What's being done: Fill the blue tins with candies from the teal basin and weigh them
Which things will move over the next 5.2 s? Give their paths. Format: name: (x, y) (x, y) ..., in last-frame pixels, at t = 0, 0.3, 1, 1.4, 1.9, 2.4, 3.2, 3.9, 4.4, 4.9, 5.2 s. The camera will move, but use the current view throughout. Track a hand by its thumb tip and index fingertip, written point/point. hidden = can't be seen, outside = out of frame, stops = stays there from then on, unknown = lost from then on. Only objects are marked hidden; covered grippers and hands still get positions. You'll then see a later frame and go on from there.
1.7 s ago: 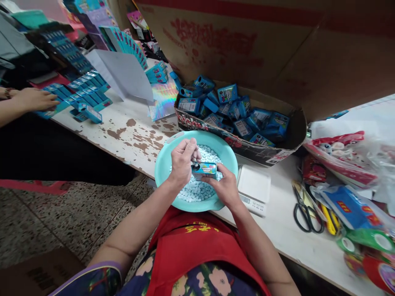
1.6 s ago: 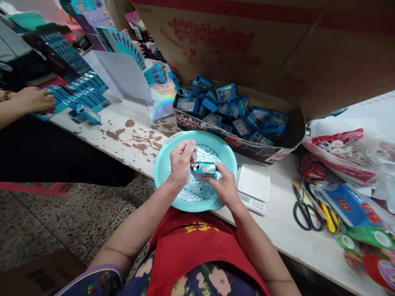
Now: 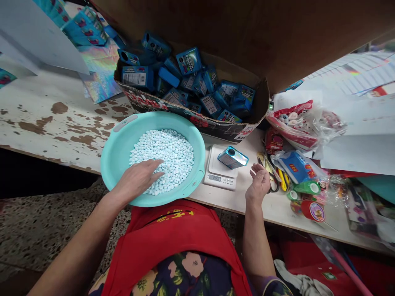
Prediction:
blue candy tin: (233, 158) (234, 158) (219, 147) (179, 156) (179, 155) (235, 160) (231, 160) (228, 151) (66, 115) (52, 113) (58, 117)
blue candy tin: hidden hidden hidden hidden hidden hidden hidden hidden (244, 92) (249, 98) (195, 146)
left hand: (162, 172)/(162, 162) (160, 181)/(164, 176) (161, 173)/(164, 174) (159, 151)/(165, 154) (162, 147)/(171, 151) (148, 159)/(148, 161) (158, 167)/(157, 166) (166, 165)/(164, 144) (75, 117)/(57, 119) (114, 122)/(124, 137) (174, 142)/(170, 133)
right hand: (262, 171)/(257, 165) (235, 167)/(246, 158) (215, 157)/(222, 148) (177, 164)/(182, 153) (179, 163)/(183, 153) (232, 164)/(239, 160) (264, 175)/(261, 171) (222, 159)/(228, 154) (234, 90)/(241, 87) (250, 98)/(258, 98) (198, 153)/(206, 141)

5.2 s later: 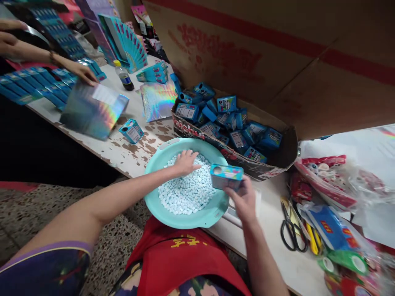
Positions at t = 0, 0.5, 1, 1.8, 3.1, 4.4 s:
blue candy tin: (226, 177) (229, 171) (204, 178) (198, 184) stops
left hand: (202, 166)/(200, 157) (193, 206)/(195, 199) (189, 164)/(187, 166) (195, 154)/(191, 161) (189, 155)/(188, 163) (194, 150)/(189, 156)
right hand: (229, 185)/(237, 175) (224, 179)/(236, 174) (203, 187)/(207, 175) (196, 190)/(200, 181) (203, 187)/(208, 180) (200, 189)/(205, 183)

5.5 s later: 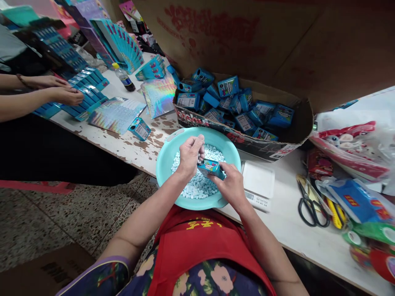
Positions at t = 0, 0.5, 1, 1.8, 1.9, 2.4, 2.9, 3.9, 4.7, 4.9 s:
blue candy tin: (210, 169) (211, 166) (212, 165) (221, 160) (220, 160) (210, 170) (208, 170) (268, 176) stops
left hand: (204, 135)/(203, 146) (204, 134)/(205, 144) (209, 141)/(215, 146) (210, 194)/(211, 186) (203, 192)/(203, 187) (191, 142)/(190, 146) (192, 134)/(192, 148) (187, 157)/(189, 158) (210, 171)/(204, 176) (208, 173)/(205, 177)
right hand: (210, 174)/(214, 165) (211, 173)/(215, 164) (214, 171)/(216, 164) (221, 166)/(225, 160) (220, 167)/(224, 160) (210, 175)/(213, 166) (208, 175)/(211, 166) (266, 180)/(276, 174) (295, 192)/(296, 189) (289, 190)/(293, 185)

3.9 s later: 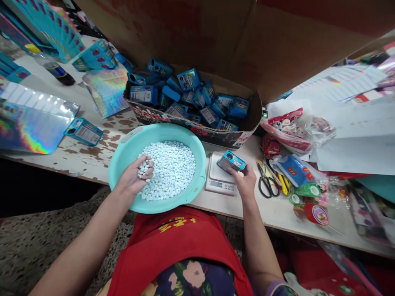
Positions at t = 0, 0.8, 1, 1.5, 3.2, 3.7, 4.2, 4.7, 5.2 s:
blue candy tin: (232, 163) (231, 163) (231, 163) (226, 155) (139, 138) (105, 126) stops
blue candy tin: hidden hidden hidden hidden (218, 98) (218, 98) (219, 96) (204, 142) (186, 142)
left hand: (148, 158)/(150, 159) (173, 169)/(169, 174) (171, 171)/(169, 175) (171, 153)/(177, 153) (139, 145)/(131, 137) (112, 137)/(102, 137) (166, 170)/(166, 156) (167, 185)/(159, 172) (180, 189)/(183, 181)
right hand: (230, 167)/(238, 160) (253, 173)/(254, 170) (248, 173)/(252, 167) (222, 163)/(227, 154) (190, 132)/(196, 115) (204, 103)/(211, 100) (210, 104)/(213, 94) (209, 133)/(203, 131) (186, 152)/(194, 142)

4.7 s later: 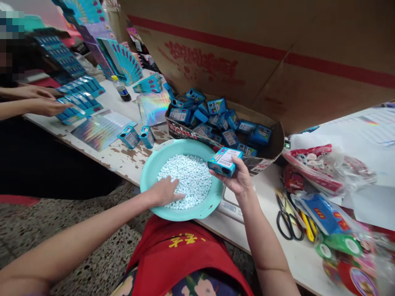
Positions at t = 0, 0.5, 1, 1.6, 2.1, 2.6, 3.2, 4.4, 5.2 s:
blue candy tin: (225, 162) (209, 160) (195, 175) (192, 175) (194, 174) (193, 176) (206, 172) (195, 181) (195, 179)
left hand: (183, 196)/(178, 182) (195, 203)/(198, 196) (186, 157)/(182, 161) (190, 154)/(186, 153) (194, 153)/(190, 155) (192, 154)/(190, 157) (202, 200)/(200, 180) (186, 154)/(183, 156) (191, 153)/(190, 157)
right hand: (232, 155)/(226, 152) (208, 168)/(215, 161) (190, 182)/(192, 168) (187, 180)/(190, 165) (186, 177)/(195, 162) (187, 179)/(191, 161) (199, 170)/(207, 160) (184, 184)/(193, 169) (185, 181)/(195, 165)

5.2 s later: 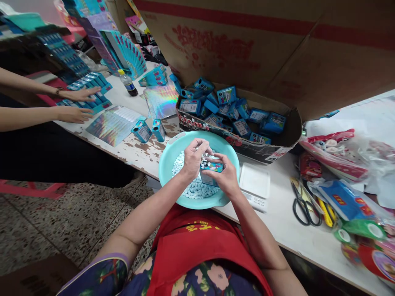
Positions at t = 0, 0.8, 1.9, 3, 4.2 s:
blue candy tin: (212, 169) (213, 167) (215, 168) (273, 175) (264, 175)
left hand: (209, 142)/(207, 146) (212, 146)/(211, 150) (211, 156)/(218, 160) (194, 189)/(194, 180) (201, 163)/(199, 164)
right hand: (203, 170)/(211, 155) (205, 169)/(214, 153) (209, 171)/(217, 155) (269, 168)/(282, 162) (295, 188)/(293, 186)

